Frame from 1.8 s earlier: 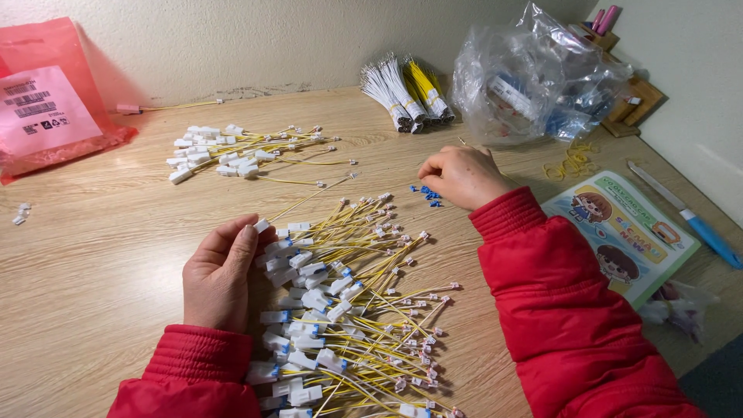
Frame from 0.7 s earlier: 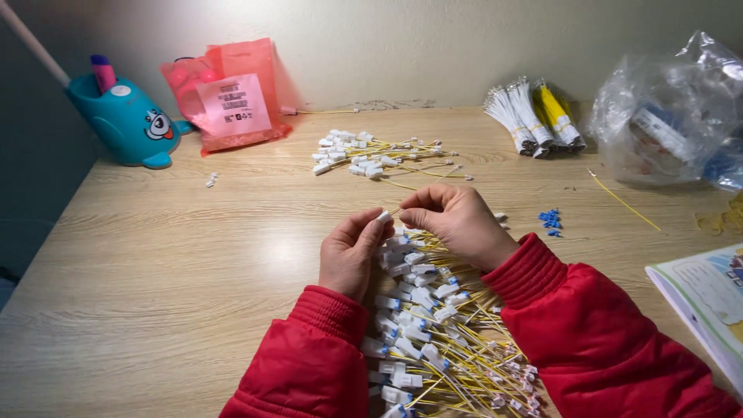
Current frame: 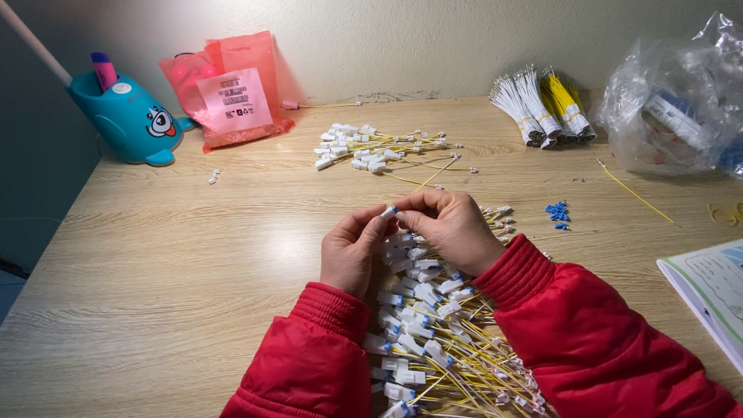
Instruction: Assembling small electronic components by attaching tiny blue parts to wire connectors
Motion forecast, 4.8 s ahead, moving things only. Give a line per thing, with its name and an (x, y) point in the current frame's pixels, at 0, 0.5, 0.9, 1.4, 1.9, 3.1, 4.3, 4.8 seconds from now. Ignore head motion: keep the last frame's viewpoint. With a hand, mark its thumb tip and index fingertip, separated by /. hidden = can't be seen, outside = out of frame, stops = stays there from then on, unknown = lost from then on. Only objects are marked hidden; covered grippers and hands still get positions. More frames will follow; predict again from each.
yellow wire with white connector: (389, 212) (389, 213) (387, 215) (387, 216) (414, 224) (414, 224) (414, 224) hidden
yellow wire with white connector: (376, 167) (376, 167) (376, 167) (376, 167) (376, 166) (369, 208) (381, 214) (380, 210)
tiny blue plastic clip: hidden hidden hidden hidden hidden hidden (535, 207) (400, 194)
left hand: (383, 218)/(383, 206) (383, 217)/(383, 205) (381, 217)/(380, 207) (381, 219)/(379, 209) (403, 226)/(404, 214) (369, 213)/(369, 203) (377, 216)/(374, 205) (371, 209)/(372, 199)
right hand: (396, 215)/(392, 205) (398, 216)/(391, 206) (394, 217)/(389, 205) (401, 225)/(389, 215) (404, 168)/(405, 166) (552, 193)/(549, 190) (537, 212)/(535, 204) (405, 199)/(397, 194)

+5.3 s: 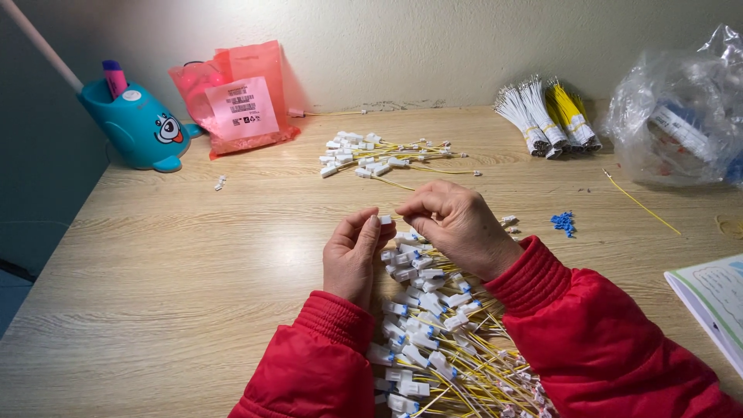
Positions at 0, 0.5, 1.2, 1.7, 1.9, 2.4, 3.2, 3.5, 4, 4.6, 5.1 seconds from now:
yellow wire with white connector: (385, 219) (392, 220) (390, 224) (383, 220) (380, 221) (379, 222) (411, 239) (406, 238) hidden hidden hidden
yellow wire with white connector: (363, 173) (363, 173) (363, 173) (363, 173) (363, 173) (363, 173) (366, 174) (365, 182) (392, 227) (386, 224) (380, 226)
tiny blue plastic clip: (399, 211) (400, 219) (396, 225) (389, 219) (386, 220) (385, 221) (415, 239) hidden hidden hidden hidden
left hand: (375, 219)/(377, 210) (382, 221)/(383, 211) (379, 223)/(380, 213) (372, 220)/(374, 212) (370, 220)/(373, 215) (371, 221)/(371, 216) (407, 233)/(407, 227) (384, 223)/(383, 208) (378, 224)/(379, 216) (383, 227)/(376, 216) (384, 235)/(376, 215)
right hand: (407, 217)/(397, 214) (403, 222)/(388, 191) (396, 228)/(388, 198) (393, 228)/(389, 226) (391, 234)/(386, 225) (387, 237)/(382, 223) (414, 195)/(423, 185) (421, 185)/(429, 190) (473, 212)/(477, 215) (557, 183)/(554, 178) (568, 234)/(574, 235)

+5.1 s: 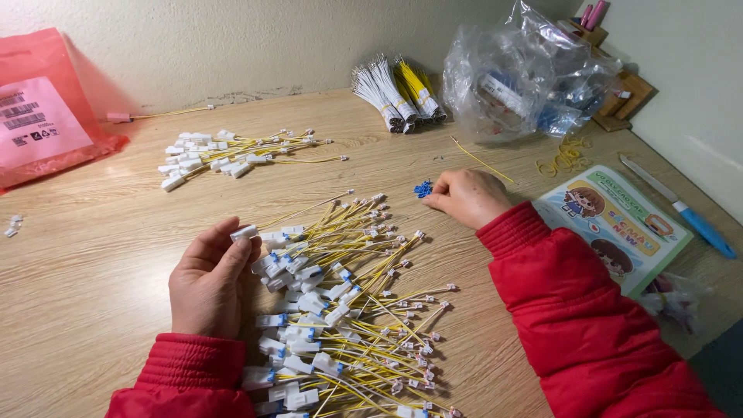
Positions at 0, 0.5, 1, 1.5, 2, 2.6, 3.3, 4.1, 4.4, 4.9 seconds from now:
yellow wire with white connector: (245, 233) (245, 232) (249, 231) (245, 226) (252, 227) (251, 222) (241, 224) (255, 228) (284, 227) (284, 227)
tiny blue plastic clip: hidden (427, 187) (362, 198) (253, 218) (259, 218) (256, 215) (245, 218) (261, 224) hidden hidden
left hand: (249, 243)/(236, 222) (248, 241)/(235, 221) (256, 239)/(239, 221) (249, 234)/(238, 218) (257, 238)/(244, 222) (247, 233)/(243, 218) (231, 233)/(229, 221) (247, 233)/(244, 221) (270, 237)/(270, 226) (252, 229)/(241, 211)
right hand: (430, 200)/(436, 199) (428, 186)/(429, 190) (365, 198)/(355, 192) (251, 220)/(254, 214) (260, 218)/(261, 212) (260, 220)/(256, 210) (264, 229)/(247, 211) (293, 188)/(279, 177) (295, 163)/(296, 156) (293, 175)/(302, 173)

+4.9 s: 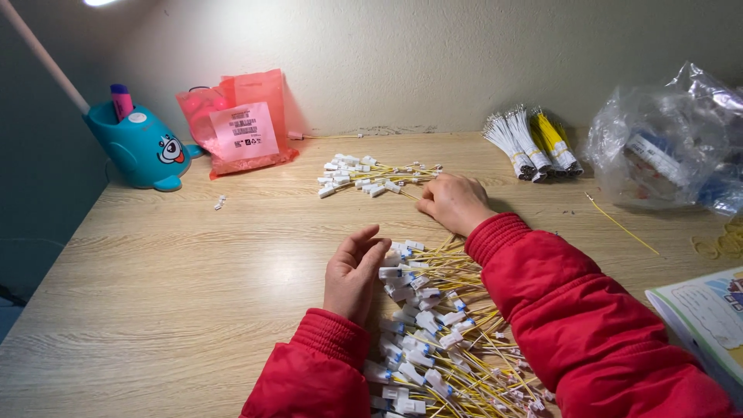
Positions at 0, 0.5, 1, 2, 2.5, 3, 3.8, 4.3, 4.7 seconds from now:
yellow wire with white connector: (392, 187) (372, 207) (378, 238) stops
left hand: (386, 243)/(378, 226) (362, 230)/(357, 221) (366, 242)/(363, 233) (366, 243)/(364, 236) (371, 244)/(365, 232) (378, 244)/(373, 231) (379, 244)/(377, 234) (377, 246)/(375, 236) (370, 242)/(369, 233)
right hand: (420, 203)/(427, 202) (408, 210)/(425, 208) (494, 204)/(488, 188) (554, 245)/(544, 243) (539, 252)/(541, 248) (401, 239)/(396, 230) (391, 241)/(389, 232) stops

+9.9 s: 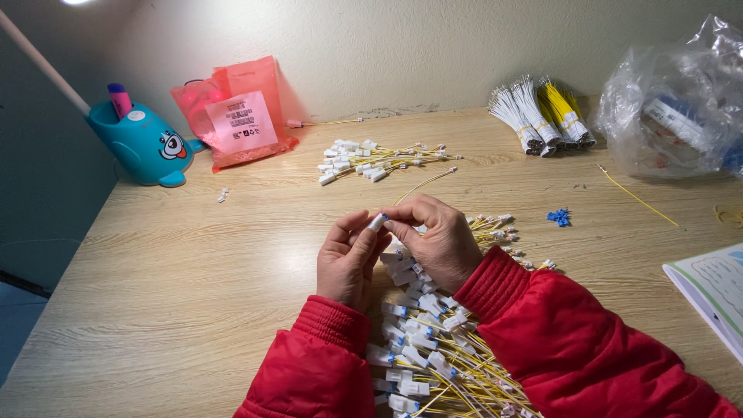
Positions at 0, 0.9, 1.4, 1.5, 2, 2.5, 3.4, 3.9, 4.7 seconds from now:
yellow wire with white connector: (378, 222) (379, 223) (376, 223) (377, 224) (383, 224) (411, 228) hidden hidden hidden
red plastic bag with label: (244, 115) (244, 115) (244, 115) (244, 115) (244, 115) (244, 115) (227, 114) (273, 107) (276, 107)
small pile of yellow wires with white connectors: (371, 160) (371, 160) (371, 160) (371, 160) (371, 160) (360, 158) (204, 154) (204, 154) (294, 170)
left hand: (371, 230)/(365, 215) (372, 230)/(371, 221) (369, 230)/(368, 221) (370, 230)/(367, 221) (377, 227)/(376, 216) (397, 236)/(403, 234) (332, 228)/(340, 219) (332, 226)/(339, 216) (335, 226)/(338, 212)
right hand: (384, 222)/(382, 213) (386, 221)/(386, 214) (384, 226)/(382, 217) (384, 225)/(382, 218) (408, 218)/(399, 211) (385, 171)/(379, 145) (253, 106)/(247, 101) (325, 100)/(322, 91) (392, 182)/(382, 165)

